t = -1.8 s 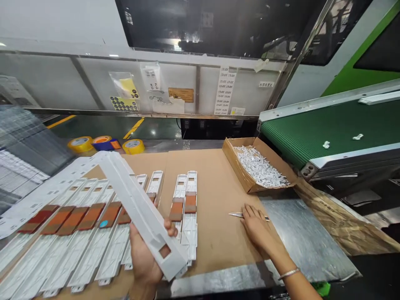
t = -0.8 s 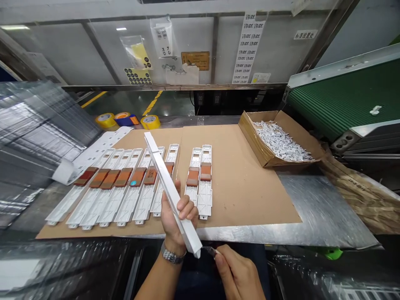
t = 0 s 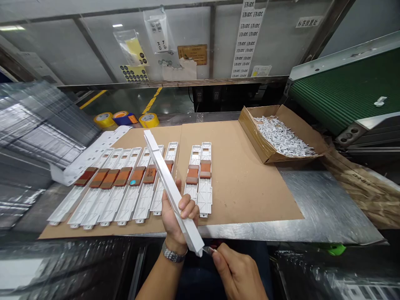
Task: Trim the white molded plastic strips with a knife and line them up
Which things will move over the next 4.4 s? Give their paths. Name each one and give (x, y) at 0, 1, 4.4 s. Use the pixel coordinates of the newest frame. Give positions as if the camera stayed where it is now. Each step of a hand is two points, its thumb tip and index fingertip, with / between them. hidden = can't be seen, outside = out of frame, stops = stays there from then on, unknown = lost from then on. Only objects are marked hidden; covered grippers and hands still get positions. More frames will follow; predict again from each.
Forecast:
white molded plastic strip: (173, 193) (179, 191) (162, 218)
white utility knife: (211, 251) (207, 266) (278, 235)
left hand: (169, 191)/(179, 179) (175, 190)/(186, 178) (140, 206)/(161, 194)
right hand: (214, 253)/(219, 271) (210, 264)/(223, 282) (256, 232)/(250, 227)

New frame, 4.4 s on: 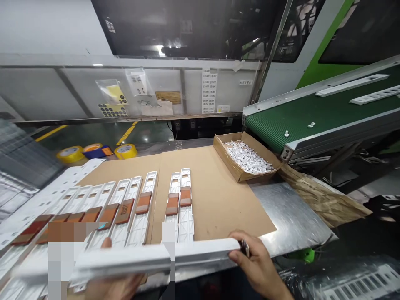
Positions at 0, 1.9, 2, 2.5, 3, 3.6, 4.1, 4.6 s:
white molded plastic strip: (134, 260) hidden (162, 220) (159, 212) (149, 224) (122, 226) (124, 226) (126, 225)
white utility knife: (244, 247) (194, 283) (194, 283) outside (211, 272) (204, 263) stops
right hand: (227, 250)/(224, 247) (197, 281)/outside (197, 282)/outside (196, 294)/outside (212, 280)/(201, 264) (207, 274)/(201, 256) (206, 274)/(201, 256) (208, 273)/(204, 254)

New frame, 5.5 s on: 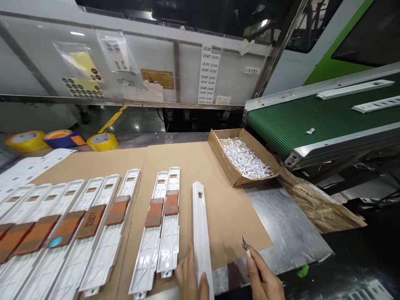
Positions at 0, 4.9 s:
white utility knife: (248, 251) (219, 211)
right hand: (246, 261)/(242, 246) (215, 210)/(215, 215)

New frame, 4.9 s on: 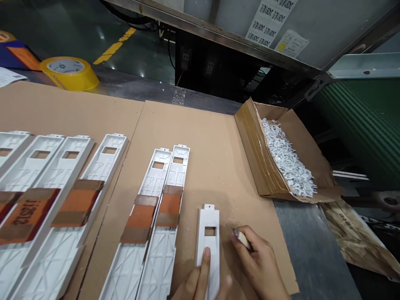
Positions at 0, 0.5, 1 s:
white molded plastic strip: hidden (254, 293) (211, 264)
white utility knife: (242, 239) (256, 255) (271, 272)

